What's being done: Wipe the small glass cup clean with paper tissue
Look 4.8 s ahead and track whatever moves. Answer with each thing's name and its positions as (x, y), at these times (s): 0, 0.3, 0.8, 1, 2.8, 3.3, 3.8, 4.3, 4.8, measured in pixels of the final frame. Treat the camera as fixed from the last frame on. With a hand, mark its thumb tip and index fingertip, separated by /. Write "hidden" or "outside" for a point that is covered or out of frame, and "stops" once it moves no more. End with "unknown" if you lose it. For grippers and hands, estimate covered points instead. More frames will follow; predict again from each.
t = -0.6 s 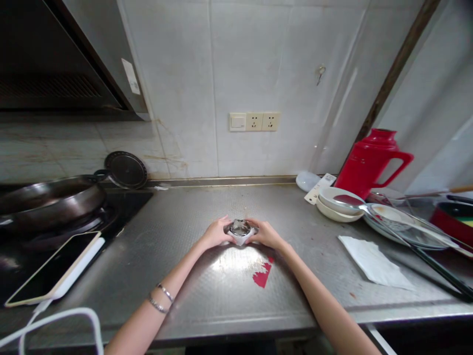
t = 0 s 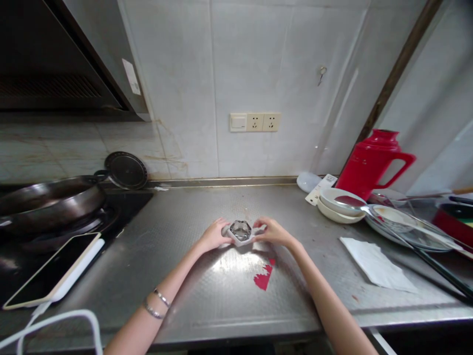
small white paper tissue: (243, 241) (244, 242) (239, 224) (237, 223) (238, 230) stops
left hand: (235, 244)/(233, 225) (234, 239)/(231, 218) (237, 223)/(238, 227) (236, 222)/(237, 227) unknown
right hand: (252, 241)/(252, 230) (249, 237)/(251, 239) (245, 225)/(247, 228) (243, 225)/(246, 227) (245, 240)/(243, 242) (247, 240)/(238, 241) (246, 240)/(239, 241) (244, 239)/(239, 236) (245, 242)/(237, 237)

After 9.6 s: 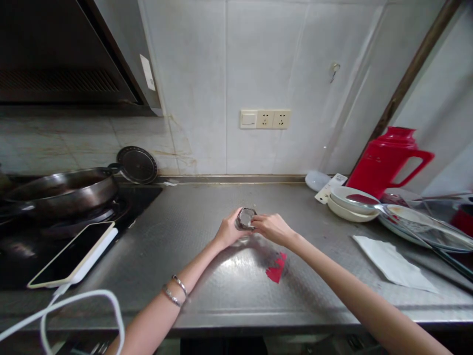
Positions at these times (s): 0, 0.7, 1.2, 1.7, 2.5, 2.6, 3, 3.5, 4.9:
small white paper tissue: (246, 218) (246, 220) (244, 217) (243, 218) (242, 223) (239, 225) (242, 223) hidden (246, 222)
left hand: (253, 234)/(246, 209) (249, 208)/(252, 217) (240, 203)/(245, 208) (236, 204)/(244, 204) (239, 206)/(244, 210) (238, 206)/(243, 209) (234, 204)/(242, 205) (242, 207)/(246, 210) (243, 206)/(248, 211)
right hand: (254, 230)/(253, 230) (256, 227)/(255, 227) (253, 229)/(244, 223) (247, 228)/(246, 227) (250, 234)/(243, 234) (247, 235)/(239, 232) (247, 229)/(244, 230) (256, 226)/(251, 227) (257, 229)/(249, 227)

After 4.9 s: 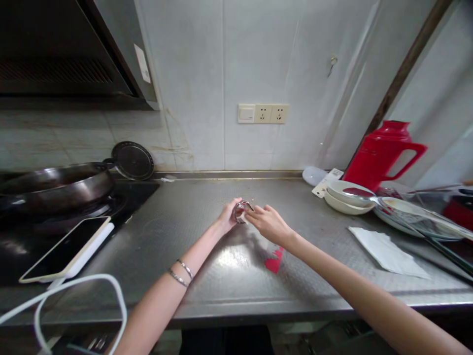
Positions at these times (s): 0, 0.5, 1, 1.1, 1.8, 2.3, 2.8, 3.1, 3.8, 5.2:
right hand: (255, 222)/(247, 220) (244, 225)/(241, 223) (252, 220)/(250, 223) (252, 219)/(251, 222) (246, 222)/(242, 221) (254, 216)/(251, 217) (248, 220)/(243, 221) (255, 217)/(253, 220) (250, 226)/(244, 224) (253, 222)/(254, 226)

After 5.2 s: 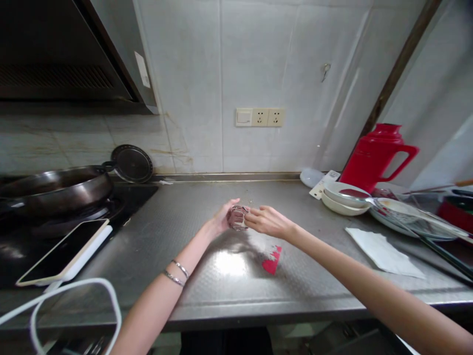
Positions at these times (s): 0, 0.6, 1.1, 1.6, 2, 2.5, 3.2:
small white paper tissue: (243, 220) (236, 211) (243, 214) (239, 211) (241, 203) (251, 196) (236, 204)
left hand: (238, 200)/(247, 208) (232, 196)/(239, 198) (237, 200)/(245, 207) (235, 200)/(242, 204) (231, 199)/(241, 205) (228, 199)/(242, 207) (234, 205)/(248, 218)
right hand: (250, 223)/(251, 227) (235, 223)/(234, 219) (249, 219)/(250, 222) (244, 229)/(236, 228) (246, 201)/(242, 202) (256, 195)/(255, 195) (246, 209)/(235, 207)

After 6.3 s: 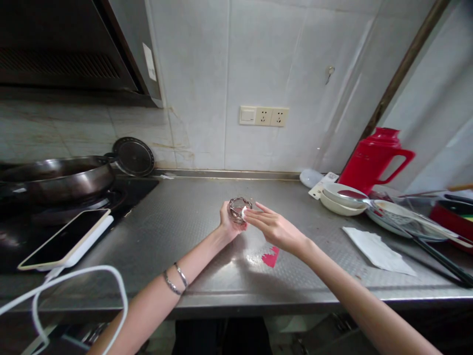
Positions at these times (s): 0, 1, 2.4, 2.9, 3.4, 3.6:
small glass cup: (239, 210) (245, 215) hidden (239, 211) (246, 214) (247, 216)
small white paper tissue: (244, 212) (239, 200) (243, 209) (235, 207) (251, 216) (255, 214)
left hand: (233, 201)/(246, 205) (239, 201)/(255, 215) unknown
right hand: (263, 223)/(242, 221) (253, 207)/(237, 205) (255, 216)/(244, 210) (246, 218)/(230, 211) (270, 231)/(249, 226) (269, 221)/(256, 217)

